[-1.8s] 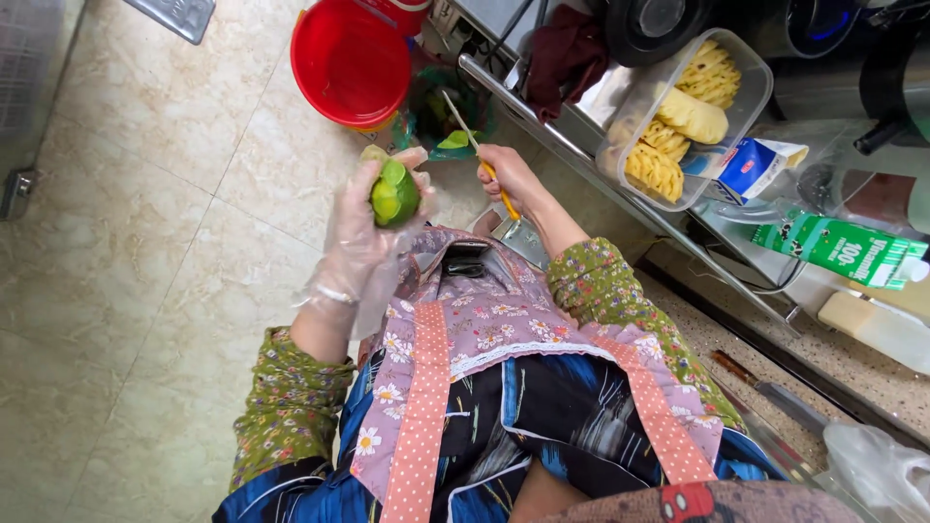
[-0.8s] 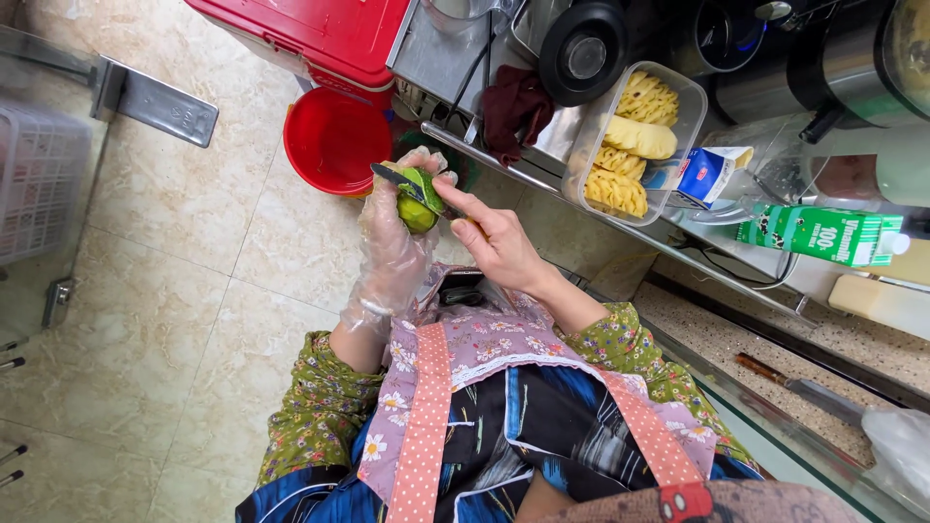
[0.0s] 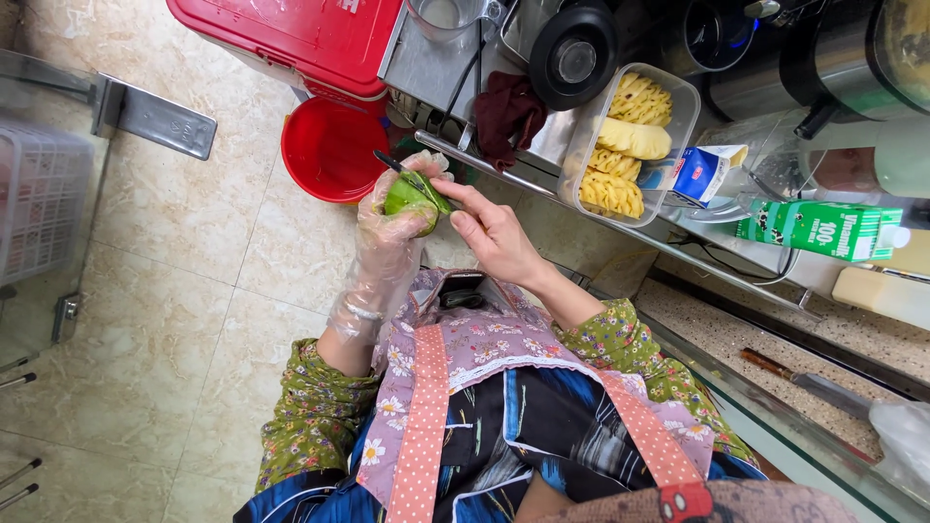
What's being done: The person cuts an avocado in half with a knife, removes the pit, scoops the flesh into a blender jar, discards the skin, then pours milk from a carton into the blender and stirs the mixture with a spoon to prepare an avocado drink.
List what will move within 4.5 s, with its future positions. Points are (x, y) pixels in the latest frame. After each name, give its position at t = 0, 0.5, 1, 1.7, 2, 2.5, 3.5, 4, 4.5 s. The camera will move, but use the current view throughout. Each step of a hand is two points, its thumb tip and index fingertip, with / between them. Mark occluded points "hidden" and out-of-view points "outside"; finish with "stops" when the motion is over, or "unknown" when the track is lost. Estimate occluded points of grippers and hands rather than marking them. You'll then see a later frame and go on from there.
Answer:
green avocado: (411, 200) (399, 207) (365, 218) (387, 188) (396, 193) (402, 192) (385, 198) (369, 204) (387, 192)
knife with orange handle: (433, 195) (437, 196) (455, 207) (408, 223) (412, 207) (439, 199) (449, 183) (438, 195) (412, 219)
left hand: (421, 217)/(420, 165) (393, 216)/(423, 175) (334, 191)/(374, 184) (362, 171)/(376, 156) (361, 170)/(382, 158) (366, 170)/(387, 148) (389, 225)/(403, 168) (333, 181)/(358, 176) (356, 177)/(371, 158)
right hand: (453, 220)/(439, 182) (461, 217)/(443, 185) (454, 205)/(441, 177) (418, 237)/(414, 187) (431, 225)/(418, 189) (447, 211)/(425, 180) (462, 202)/(446, 175) (446, 197)/(434, 181) (418, 236)/(414, 184)

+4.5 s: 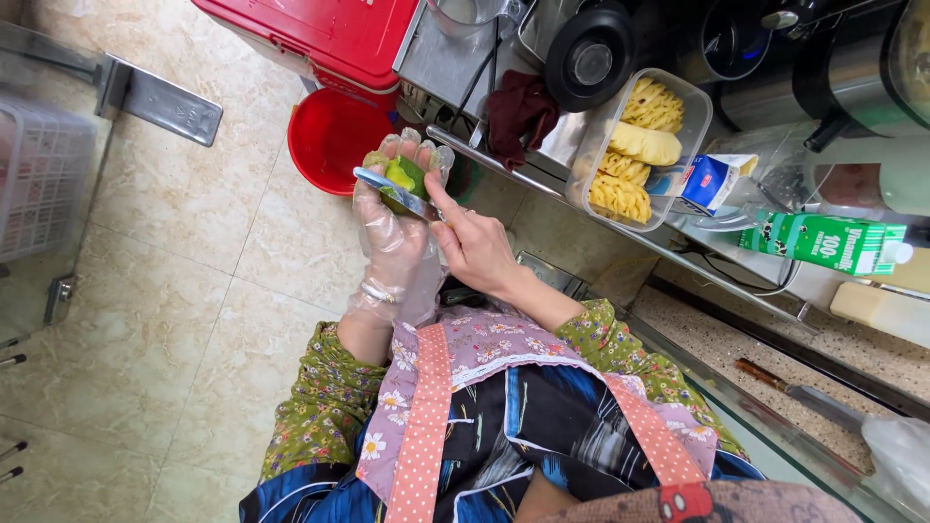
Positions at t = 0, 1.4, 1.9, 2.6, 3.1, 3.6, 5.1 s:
green avocado: (403, 183) (408, 171) (421, 177) (416, 166) (421, 172) (424, 171) (436, 180)
knife with orange handle: (427, 211) (446, 183) (461, 170) (444, 183) (468, 185) (453, 201) (467, 187)
left hand: (373, 166)/(388, 148) (427, 194)/(424, 140) (412, 197)/(426, 146) (404, 166)/(419, 134) (408, 175)/(411, 134) (399, 158)/(419, 141) (433, 188)/(425, 149)
right hand: (433, 228)/(432, 176) (457, 202)/(447, 156) (474, 185)/(456, 169) (455, 201)/(455, 154) (479, 188)/(455, 163) (464, 217)/(464, 162) (484, 211)/(466, 170)

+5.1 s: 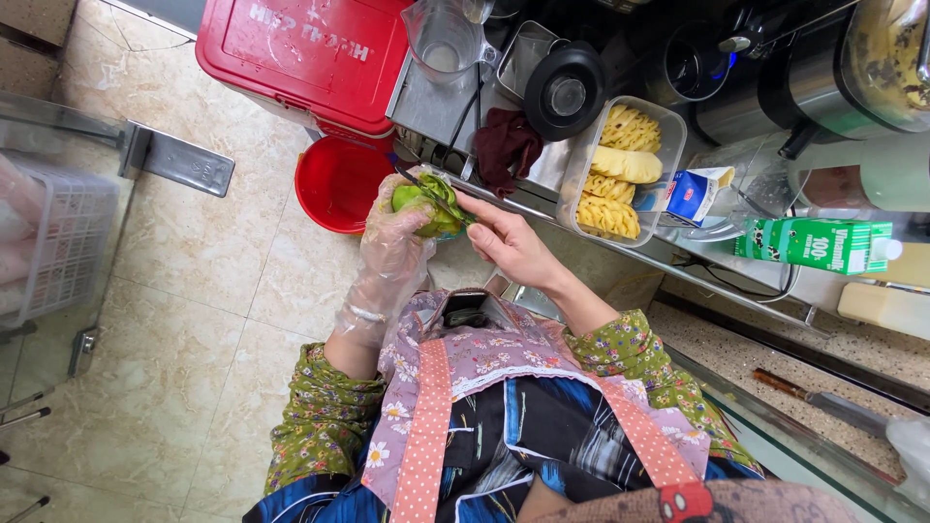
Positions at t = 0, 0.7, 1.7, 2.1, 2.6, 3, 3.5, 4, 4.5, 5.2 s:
green avocado: (426, 206) (422, 214) outside outside stops
knife with orange handle: (455, 211) (491, 191) (498, 246) (621, 179) (508, 153) (595, 148) (611, 81) (600, 82) hidden hidden
left hand: (422, 213)/(414, 179) (403, 211)/(425, 177) outside outside (521, 157)/(509, 176) (380, 110)/(392, 109) (390, 200)/(387, 204) (392, 223)/(381, 225) (415, 244)/(411, 246) (422, 246)/(415, 236)
right hand: (471, 232)/(453, 196) (507, 196)/(484, 175) (527, 279)/(538, 228) (659, 236)/(730, 174) (539, 182)/(566, 106) (614, 169)/(638, 114) (626, 87)/(631, 51) (606, 85)/(620, 33) (427, 273)/(412, 248) (426, 260)/(426, 219)

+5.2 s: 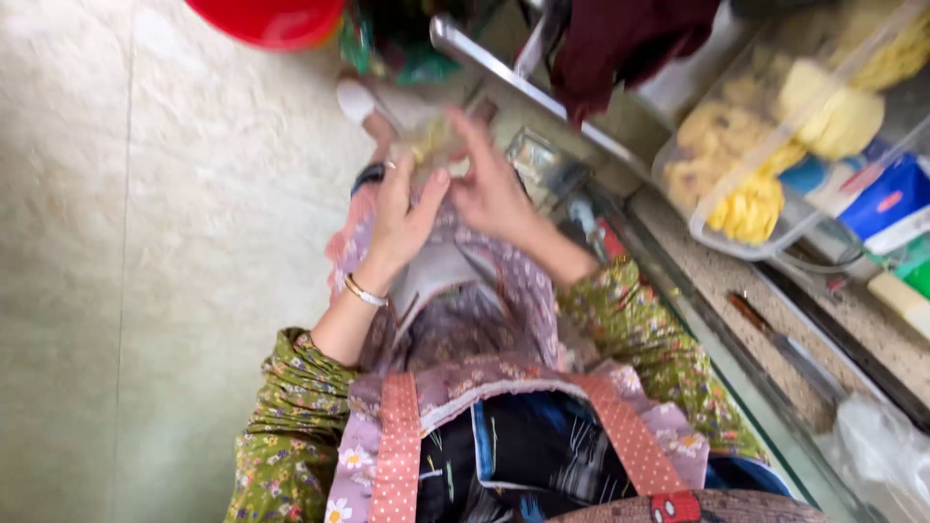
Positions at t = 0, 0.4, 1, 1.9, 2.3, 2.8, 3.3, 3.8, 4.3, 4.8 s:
blue and white creamer carton: (879, 203) (879, 203) (879, 203) (887, 316) (869, 403) (538, 214) (506, 190) (529, 183) (564, 191) (785, 334)
black round blender lid: (921, 66) (921, 66) (921, 66) (921, 66) (921, 66) (921, 66) (825, 206) outside outside outside
maroon cloth: (625, 44) (625, 44) (639, 85) (705, 225) stops
left hand: (447, 175)/(433, 143) (424, 196)/(396, 145) (567, 135)/(585, 82) (758, 356)/(825, 320) (784, 414)/(864, 386) (570, 287)/(548, 230) (543, 251)/(497, 170) (558, 262)/(532, 167) (610, 294)/(581, 185) (799, 461)/outside
right hand: (445, 178)/(453, 110) (455, 140)/(452, 112) (609, 113)/(658, 80) (921, 343)/(897, 350) outside/(902, 492) (889, 268)/outside (743, 184)/(796, 142) (897, 200)/(928, 174) (914, 242)/outside outside

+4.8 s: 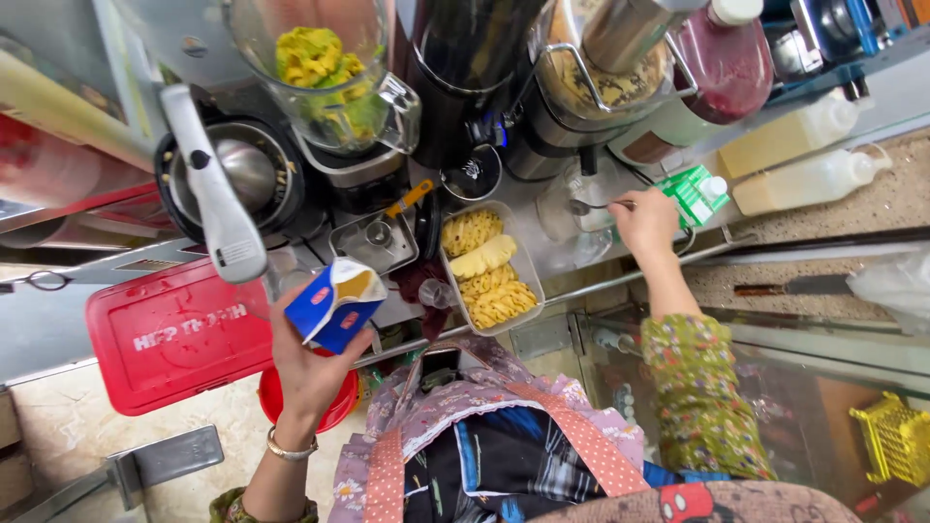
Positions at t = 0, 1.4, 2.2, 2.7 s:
blue and white creamer carton: (334, 305) (193, 106) (177, 123) (185, 101)
long metal spoon: (603, 205) (371, 76) (352, 60) (369, 76)
left hand: (363, 328)/(299, 288) (212, 158)/(102, 63) (190, 158)/(114, 80) (202, 148)/(90, 53)
right hand: (612, 206)/(617, 200) (432, 99)/(437, 85) (417, 104)/(425, 85) (428, 110)/(433, 89)

